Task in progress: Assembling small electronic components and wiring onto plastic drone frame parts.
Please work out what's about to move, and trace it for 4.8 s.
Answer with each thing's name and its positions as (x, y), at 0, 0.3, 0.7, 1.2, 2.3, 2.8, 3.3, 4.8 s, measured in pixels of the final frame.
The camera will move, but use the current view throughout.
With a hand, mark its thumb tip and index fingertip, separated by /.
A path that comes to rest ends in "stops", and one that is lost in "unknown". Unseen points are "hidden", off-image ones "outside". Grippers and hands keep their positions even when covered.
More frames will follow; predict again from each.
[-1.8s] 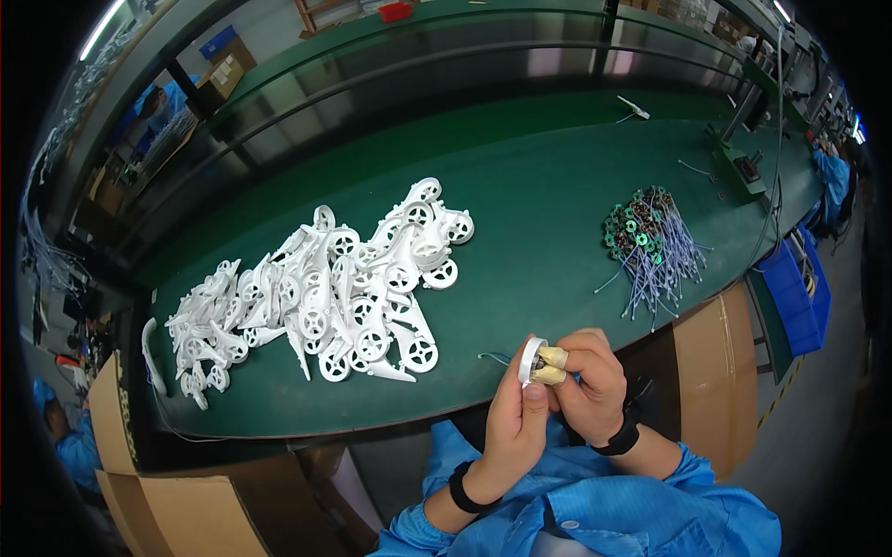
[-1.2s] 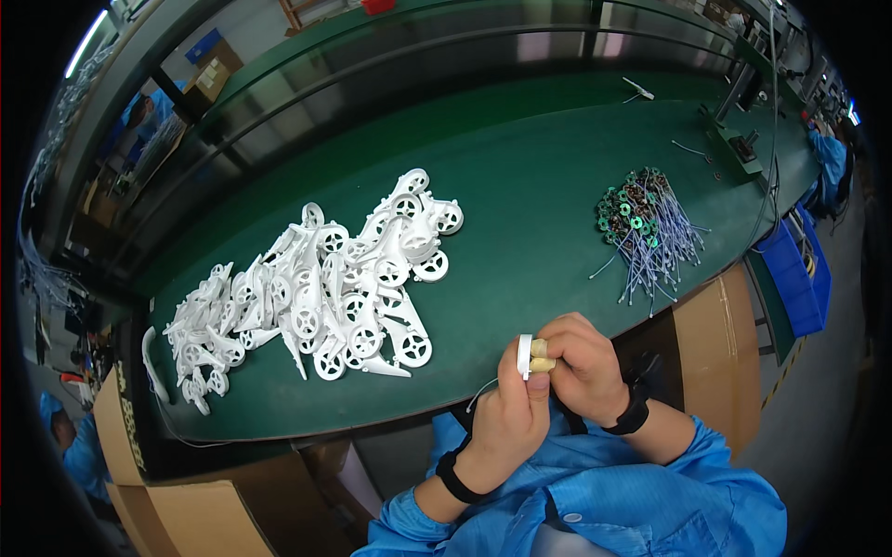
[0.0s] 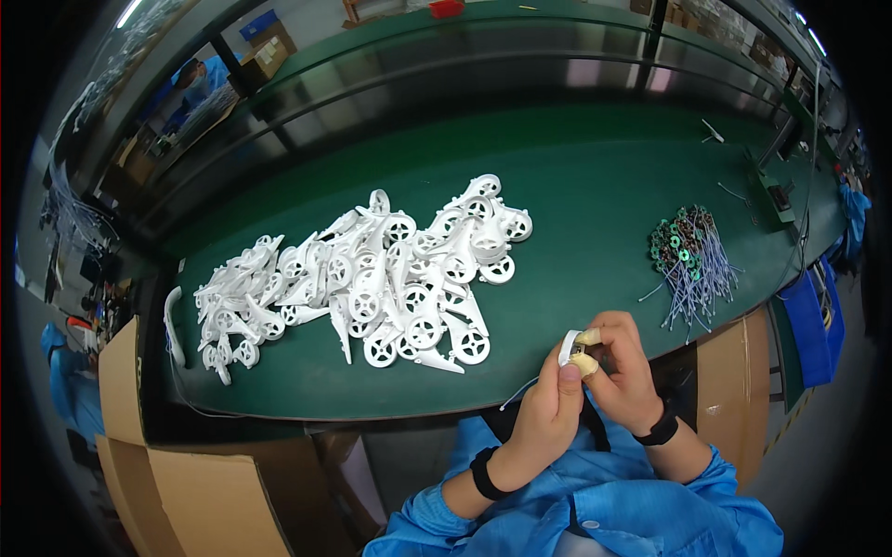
white plastic drone arm: (569, 350) (573, 308) (624, 97) stops
white plastic drone arm: hidden hidden hidden (375, 289) (494, 361) (533, 329) (536, 350) (577, 358)
small motor stator with blue wire: hidden hidden hidden hidden (692, 223) (600, 374) (567, 360) (588, 362)
left hand: (570, 369)/(566, 336) (534, 360)/(535, 336) (394, 324)/(376, 299) (382, 316)/(374, 281) (501, 354)/(497, 342) (552, 334)/(567, 327) (557, 366)/(558, 347) (580, 381)/(564, 334)
right hand: (579, 359)/(587, 343) (579, 298)/(580, 287) (670, 204)/(666, 194) (680, 274)/(674, 258) (693, 239)/(701, 219) (600, 390)/(606, 365) (580, 377)/(574, 351) (590, 369)/(596, 352)

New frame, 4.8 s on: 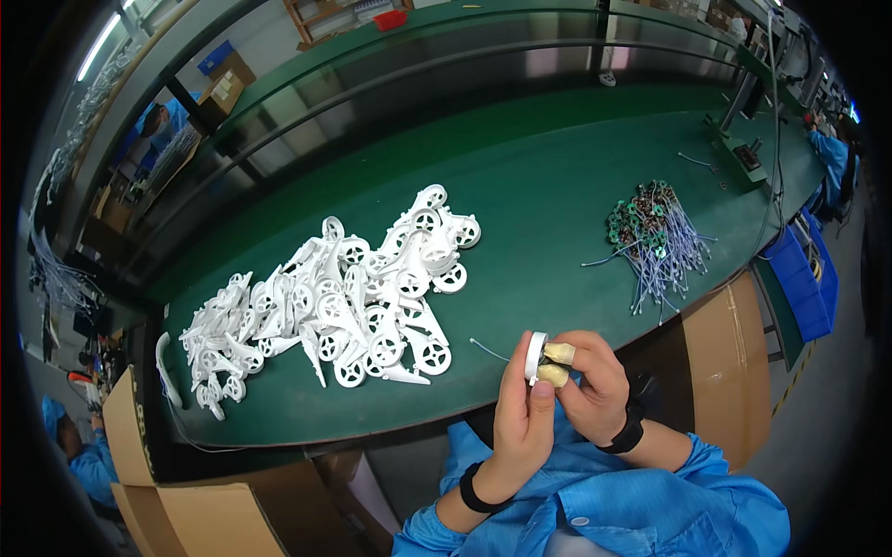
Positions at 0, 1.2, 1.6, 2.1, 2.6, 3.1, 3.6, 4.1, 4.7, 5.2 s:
white plastic drone arm: (535, 358) (533, 362) (519, 369) (527, 374) (516, 377) (517, 374) (535, 361) (536, 351) (487, 109) (487, 109)
small motor stator with blue wire: (546, 361) (544, 365) (525, 363) (539, 377) (523, 371) (524, 367) (539, 365) (524, 359) hidden hidden
left hand: (540, 380)/(520, 335) (548, 379)/(522, 343) (504, 369)/(533, 343) (538, 393)/(528, 354) (483, 373)/(531, 348) (480, 369)/(542, 369) (535, 377)/(533, 352) (512, 371)/(525, 349) (413, 356)/(390, 339) (401, 357)/(363, 334)
right hand: (551, 366)/(552, 350) (550, 370)/(549, 361) (544, 368)/(541, 357) (553, 380)/(548, 372) (542, 377)/(536, 359) (548, 380)/(541, 357) (554, 372)/(550, 365) (526, 375)/(528, 342) (622, 254)/(620, 229) (651, 256)/(647, 240)

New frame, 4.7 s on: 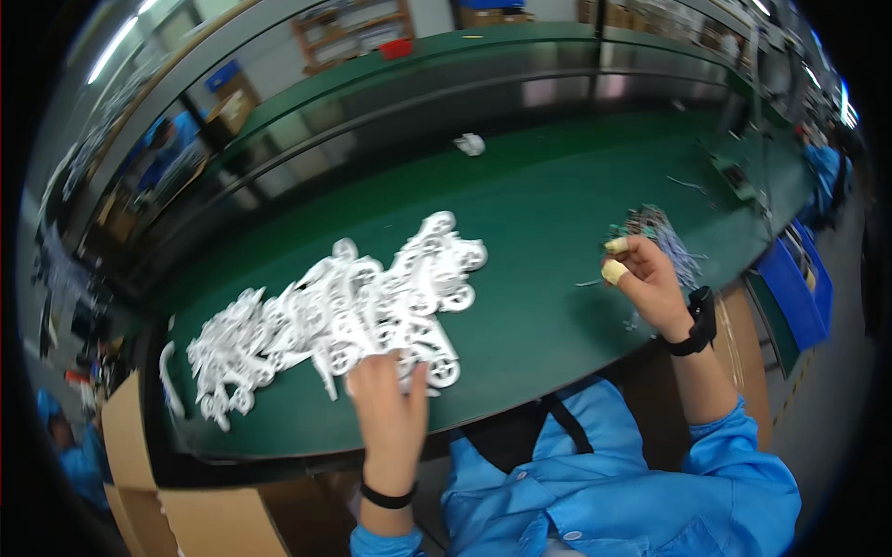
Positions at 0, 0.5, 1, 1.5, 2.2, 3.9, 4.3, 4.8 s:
white plastic drone arm: hidden (386, 361) (485, 378) (501, 382) (479, 384) (495, 365) (503, 369) (494, 365)
small motor stator with blue wire: hidden hidden hidden (607, 254) (548, 359) (592, 355) (586, 363) (585, 361)
left hand: (420, 370)/(397, 353) (407, 372)/(371, 349) (506, 390)/(475, 361) (523, 393)/(492, 367) (513, 386)/(503, 356) (460, 364)/(498, 339) (466, 362)/(505, 337) (457, 358)/(507, 338)
right hand: (612, 271)/(610, 248) (641, 273)/(636, 258) (634, 260)/(630, 246) (617, 268)/(611, 254) (562, 363)/(553, 356) (590, 372)/(598, 351) (580, 378)/(588, 359) (582, 376)/(587, 354)

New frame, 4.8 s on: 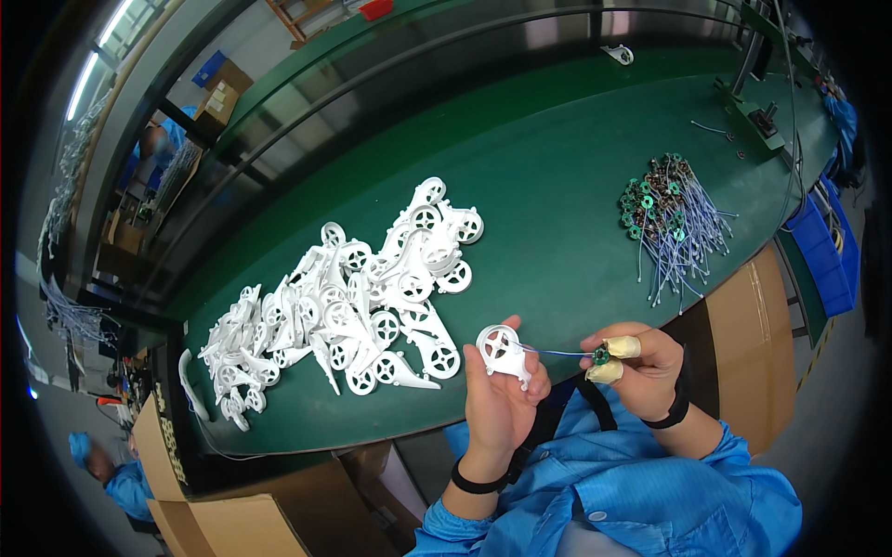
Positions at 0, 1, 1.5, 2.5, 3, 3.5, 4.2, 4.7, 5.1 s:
white plastic drone arm: (502, 352) (517, 354) (532, 356) (528, 359) (533, 365) (527, 361) (534, 361) (556, 342) (546, 108)
small motor stator with blue wire: (601, 355) (556, 356) (548, 354) (545, 363) (551, 368) (537, 359) (537, 366) (525, 365) hidden
left hand: (460, 347)/(516, 321) (502, 362)/(507, 321) (537, 379)/(523, 329) (541, 380)/(530, 337) (572, 381)/(544, 347) (525, 367)/(546, 354) (529, 375)/(546, 356) (516, 379)/(531, 348) (426, 383)/(406, 364)
right hand: (598, 371)/(603, 348) (560, 366)/(557, 349) (556, 364)/(550, 342) (563, 367)/(552, 356) (569, 368)/(565, 362) (556, 366)/(549, 354) (556, 365)/(550, 364) (532, 376)/(526, 345) (652, 160)/(645, 150)

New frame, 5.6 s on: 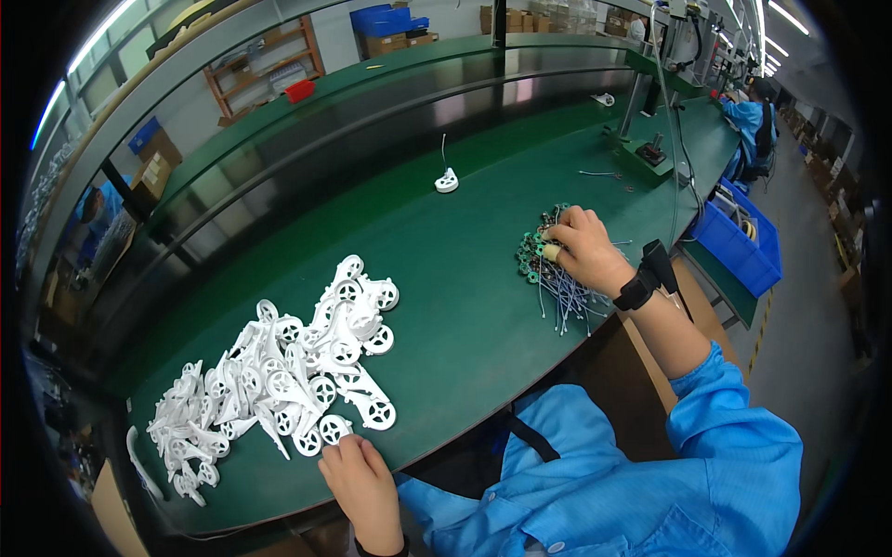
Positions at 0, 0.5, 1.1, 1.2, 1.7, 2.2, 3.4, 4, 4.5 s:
white plastic drone arm: (336, 430) (329, 432) (338, 429) (347, 431) (436, 414) (456, 415) (454, 424) (447, 419) (458, 415)
small motor stator with blue wire: hidden (549, 251) (573, 304) (566, 313) (514, 362) (475, 410) (467, 419) (461, 413) (461, 406)
left hand: (367, 449)/(358, 447) (347, 441)/(312, 424) (349, 444)/(319, 416) (368, 445)/(332, 415) (411, 421)/(433, 384) (459, 428)/(440, 393) (476, 436)/(448, 401) (472, 424)/(457, 401) (442, 419)/(470, 406)
right hand: (557, 248)/(554, 238) (556, 259)/(553, 248) (576, 314)/(572, 294) (569, 324)/(566, 301) (517, 378)/(520, 355) (476, 421)/(474, 396) (484, 414)/(471, 406) stops

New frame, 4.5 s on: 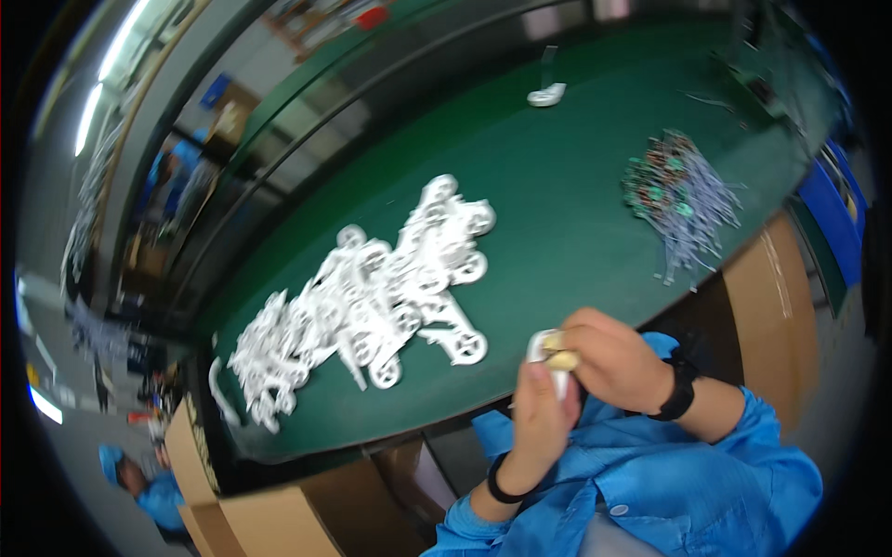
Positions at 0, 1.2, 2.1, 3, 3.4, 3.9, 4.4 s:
white plastic drone arm: (548, 356) (589, 104) (496, 80) stops
small motor stator with blue wire: hidden hidden hidden (677, 137) (680, 145) (754, 120) (664, 286)
left hand: (530, 362)/(562, 349) (558, 360)/(560, 343) (531, 354)/(536, 345) (525, 344)/(529, 338) (532, 352)/(538, 344) (455, 342)/(452, 328) (451, 267)/(435, 255)
right hand: (569, 361)/(560, 348) (569, 100)/(568, 98) (692, 111)/(682, 104) (682, 128)/(680, 129) (689, 161)/(678, 139) (752, 137)/(751, 102) (662, 309)/(658, 267)

